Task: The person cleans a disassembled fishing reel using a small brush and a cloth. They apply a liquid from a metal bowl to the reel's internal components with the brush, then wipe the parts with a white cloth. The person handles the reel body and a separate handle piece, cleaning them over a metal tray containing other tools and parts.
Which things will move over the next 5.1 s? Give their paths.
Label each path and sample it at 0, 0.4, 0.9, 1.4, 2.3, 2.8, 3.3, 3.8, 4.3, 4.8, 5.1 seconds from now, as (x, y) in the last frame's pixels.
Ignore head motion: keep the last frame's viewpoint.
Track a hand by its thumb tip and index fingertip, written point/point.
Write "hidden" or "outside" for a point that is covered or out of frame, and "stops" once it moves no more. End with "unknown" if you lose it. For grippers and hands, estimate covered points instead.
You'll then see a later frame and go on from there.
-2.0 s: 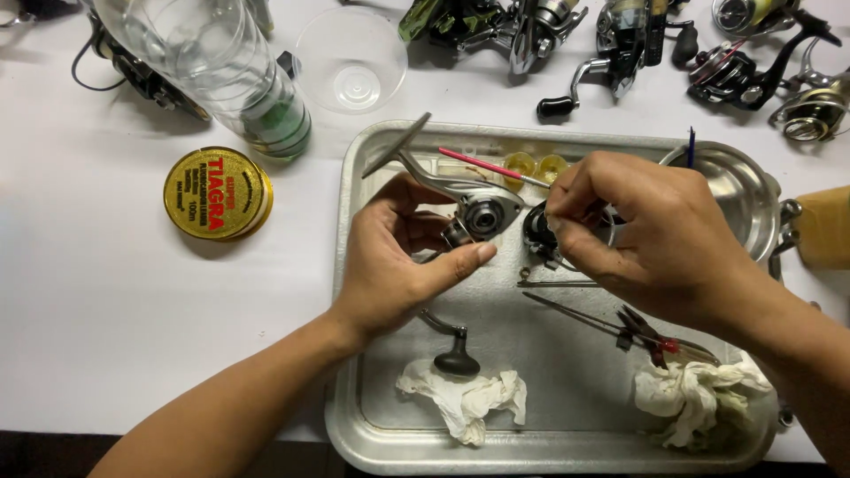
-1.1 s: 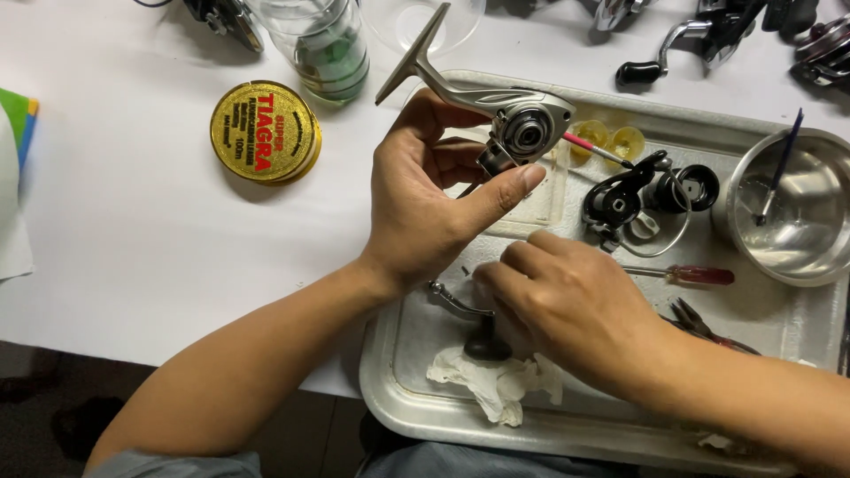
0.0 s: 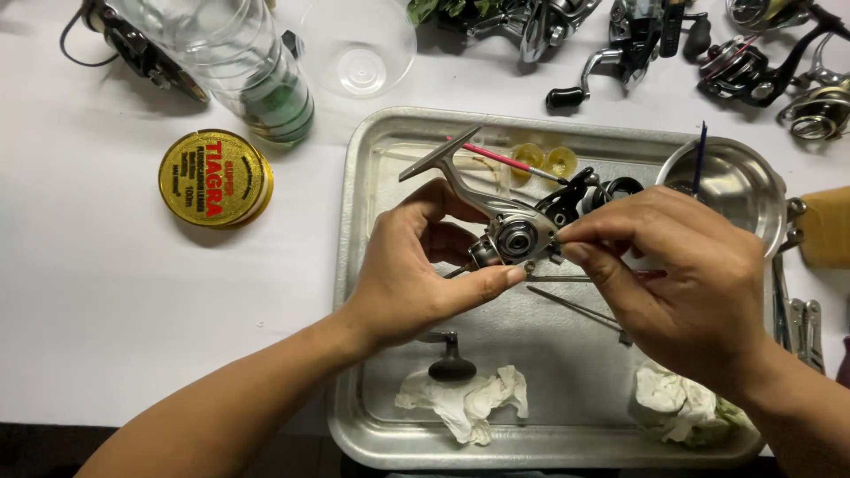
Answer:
silver fishing reel body: (511, 234) (513, 235) (511, 232) (509, 228) (445, 158) (447, 157) (510, 233) (493, 235) (492, 232) (481, 225) (452, 158)
left hand: (520, 274)/(493, 224) (521, 277)/(495, 229) (520, 271)/(491, 227) (519, 270)/(489, 224) (460, 198)/(425, 160) (461, 197)/(430, 158) (519, 276)/(490, 229) (503, 283)/(493, 244) (490, 282)/(501, 238) (503, 262)/(487, 213) (467, 203)/(431, 159)
right hand: (562, 242)/(568, 239) (560, 232)/(559, 231) (552, 232)/(560, 231) (553, 228)/(561, 225) (474, 198)/(507, 220) (508, 218)/(501, 211) (543, 259)/(544, 242) (494, 268)/(493, 255) (494, 257)/(495, 257) (496, 239)/(492, 222) (524, 173)/(523, 163)

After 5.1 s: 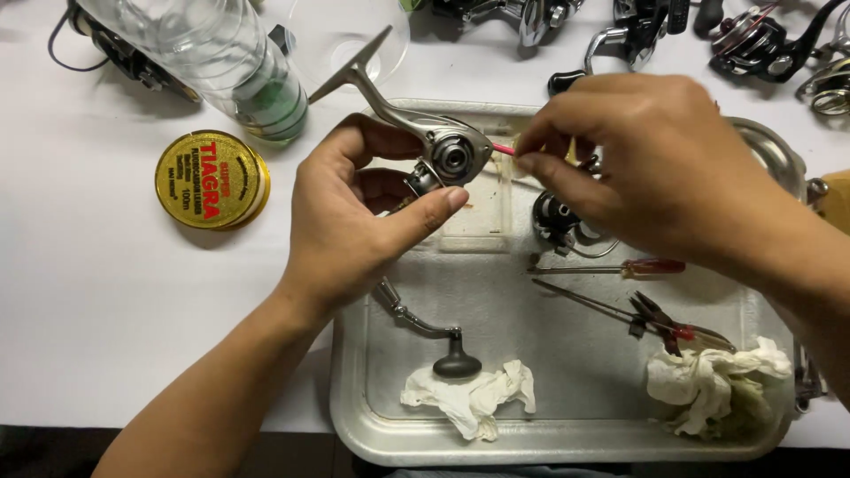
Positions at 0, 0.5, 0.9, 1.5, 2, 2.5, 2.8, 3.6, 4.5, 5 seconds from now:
silver fishing reel body: (448, 151) (439, 144) (428, 139) (425, 138) (429, 141) (431, 143) (431, 144) (506, 234) (536, 267) (544, 271)
left hand: (465, 198)/(427, 153) (453, 186)/(415, 144) (444, 180)/(404, 140) (443, 180)/(403, 139) (447, 182)/(407, 141) (448, 187)/(411, 141) (446, 187)/(414, 137) (514, 279)/(498, 215) (533, 313)/(518, 254) (531, 318)/(522, 260)
right hand: (525, 163)/(524, 154) (491, 196)/(511, 206) (491, 194)/(510, 204) (455, 217)/(488, 215) (457, 220)/(483, 230) (461, 222)/(461, 218) (460, 211)/(483, 208) (611, 313)/(597, 304) (591, 307)/(612, 286) (613, 308)/(634, 288)

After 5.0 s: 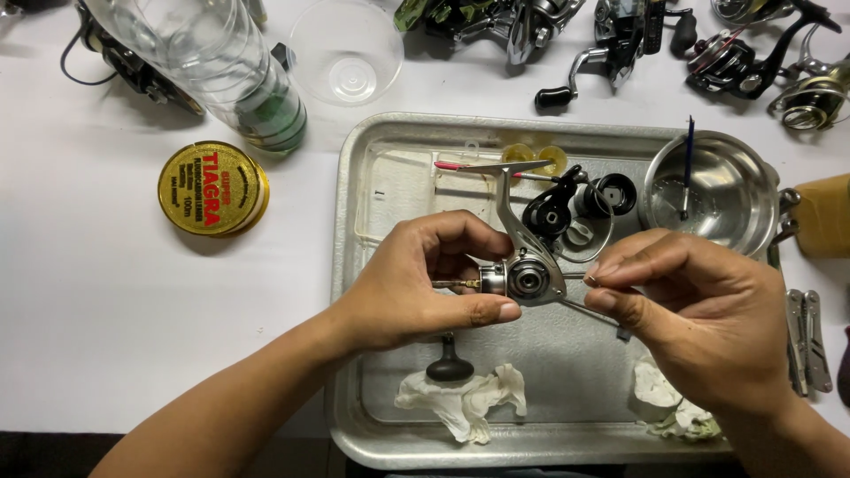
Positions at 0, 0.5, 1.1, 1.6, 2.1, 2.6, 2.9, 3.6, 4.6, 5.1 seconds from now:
silver fishing reel body: (525, 271) (424, 140) (465, 194) (477, 216) (500, 255) (533, 276) (535, 277) (542, 293) (538, 289) (531, 288)
small metal screw: (590, 280) (623, 252) (578, 264) (567, 257) (579, 277) (554, 311) (554, 311) (549, 316) (527, 311) hidden
left hand: (512, 314)/(505, 260) (421, 187)/(400, 136) (457, 228)/(453, 179) (465, 249)/(461, 203) (482, 284)/(470, 248) (502, 289)/(504, 267) (503, 312)/(505, 267) (514, 331)/(526, 289) (505, 331)/(525, 294) (502, 325)/(523, 281)
right hand: (590, 305)/(609, 286) (619, 266)/(640, 257) (583, 292)/(586, 272) (579, 297)/(580, 270) (595, 297)/(590, 279) (564, 312)/(566, 300) (565, 315)/(570, 298) (545, 335)/(560, 318) (526, 326)/(539, 319) (528, 322)/(532, 309)

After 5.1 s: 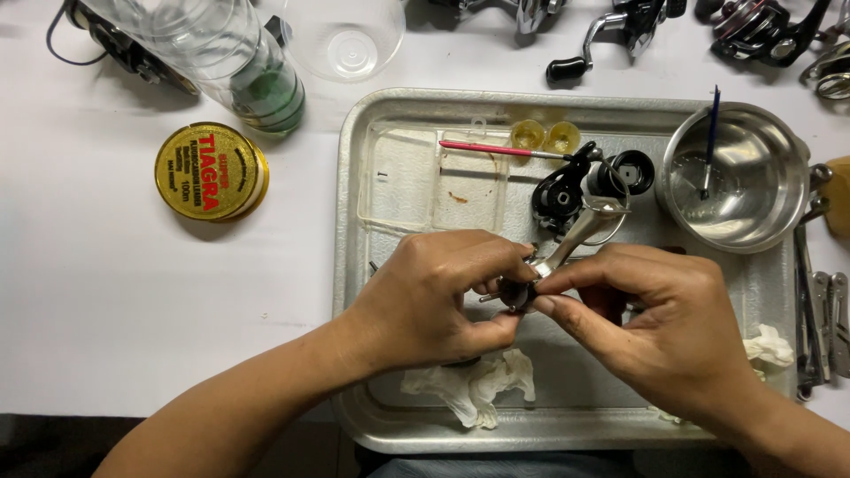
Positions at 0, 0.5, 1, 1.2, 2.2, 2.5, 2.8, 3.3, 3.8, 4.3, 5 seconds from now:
silver fishing reel body: (542, 271) (540, 271) (542, 272) (542, 273) (538, 270) (542, 260) (541, 264) (460, 153) (338, 68) (348, 80) (504, 213)
left hand: (511, 309)/(533, 263) (508, 309)/(526, 273) (510, 313)/(529, 269) (508, 312)/(528, 271) (513, 305)/(523, 267) (512, 301)/(504, 260) (505, 301)/(500, 261) (443, 209)/(404, 161) (363, 127)/(302, 96) (373, 139)/(313, 103) (488, 260)/(454, 215)
right hand: (538, 305)/(543, 292) (545, 295)/(544, 289) (551, 294)/(547, 287) (555, 293)/(549, 286) (562, 282)/(555, 269) (614, 262)/(615, 257) (632, 251)/(635, 251) (591, 240)/(594, 236) (386, 159)/(411, 168) (374, 147)/(363, 133) (594, 304)/(591, 310)

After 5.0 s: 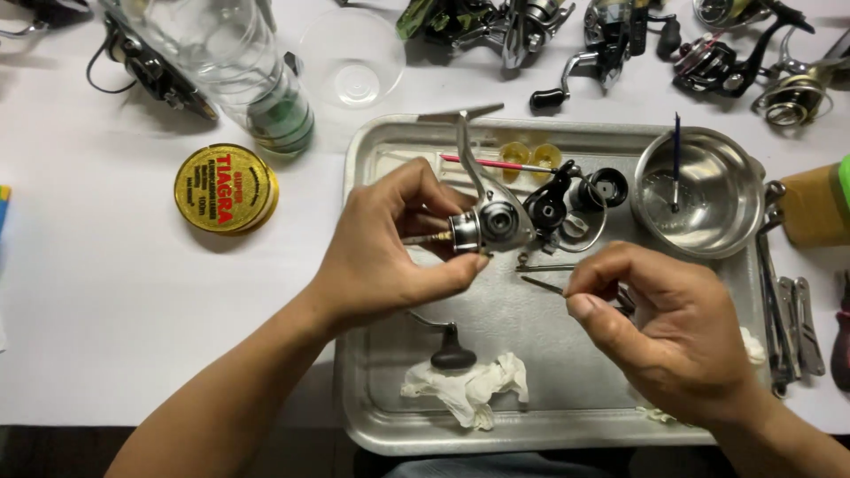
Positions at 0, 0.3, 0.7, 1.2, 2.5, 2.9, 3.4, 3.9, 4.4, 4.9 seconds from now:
silver fishing reel body: (494, 216) (538, 272) (530, 277) (530, 276) (538, 324) (544, 322) (540, 309) (547, 324) stops
small blue brush: (676, 161) (676, 161) (676, 161) (676, 161) (671, 145) (682, 185) (706, 186) (817, 245) (836, 238) (676, 211)
left hand: (481, 261)/(451, 222) (519, 315)/(497, 274) (509, 318)/(495, 283) (509, 318)/(494, 288) (501, 340)/(502, 316) (511, 340)/(516, 307) (508, 337)/(514, 297) (698, 191)/(717, 232) (731, 224)/(735, 217) (687, 216)/(743, 206)
right hand: (575, 299)/(574, 306) (558, 311)/(556, 304) (529, 312)/(529, 299) (525, 310)/(529, 298) (662, 175)/(688, 155) (680, 194)/(684, 181) (693, 205)/(691, 194) (774, 255)/(768, 243) (790, 229)/(802, 228) (682, 210)/(681, 186)

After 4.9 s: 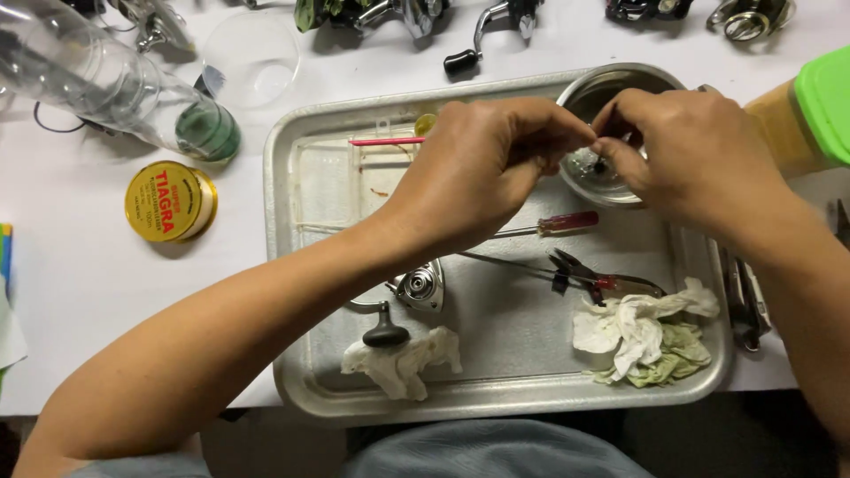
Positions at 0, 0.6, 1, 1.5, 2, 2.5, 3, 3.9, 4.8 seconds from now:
small blue brush: (602, 154) (686, 85) (669, 72) (658, 133) (643, 143) stops
crumpled white cloth: (632, 327) (632, 327) (632, 327) (632, 327) (632, 327) (615, 330) (594, 309) (509, 333) (518, 367)
left hand: (549, 158)/(594, 139) (704, 135)/(713, 109) (672, 109)/(680, 95) (618, 178)/(651, 137) (431, 387)/(441, 354) (476, 358)/(523, 307) (512, 304)/(591, 288) (471, 258)/(559, 288) (522, 323)/(571, 311)
right hand: (602, 152)/(602, 126) (842, 85)/(628, 84) (737, 157)/(681, 129) (664, 203)/(694, 191) (680, 312)/(678, 273) (631, 332)/(648, 323) (625, 294)/(597, 242) (537, 350)/(519, 285) (524, 343)/(520, 297)

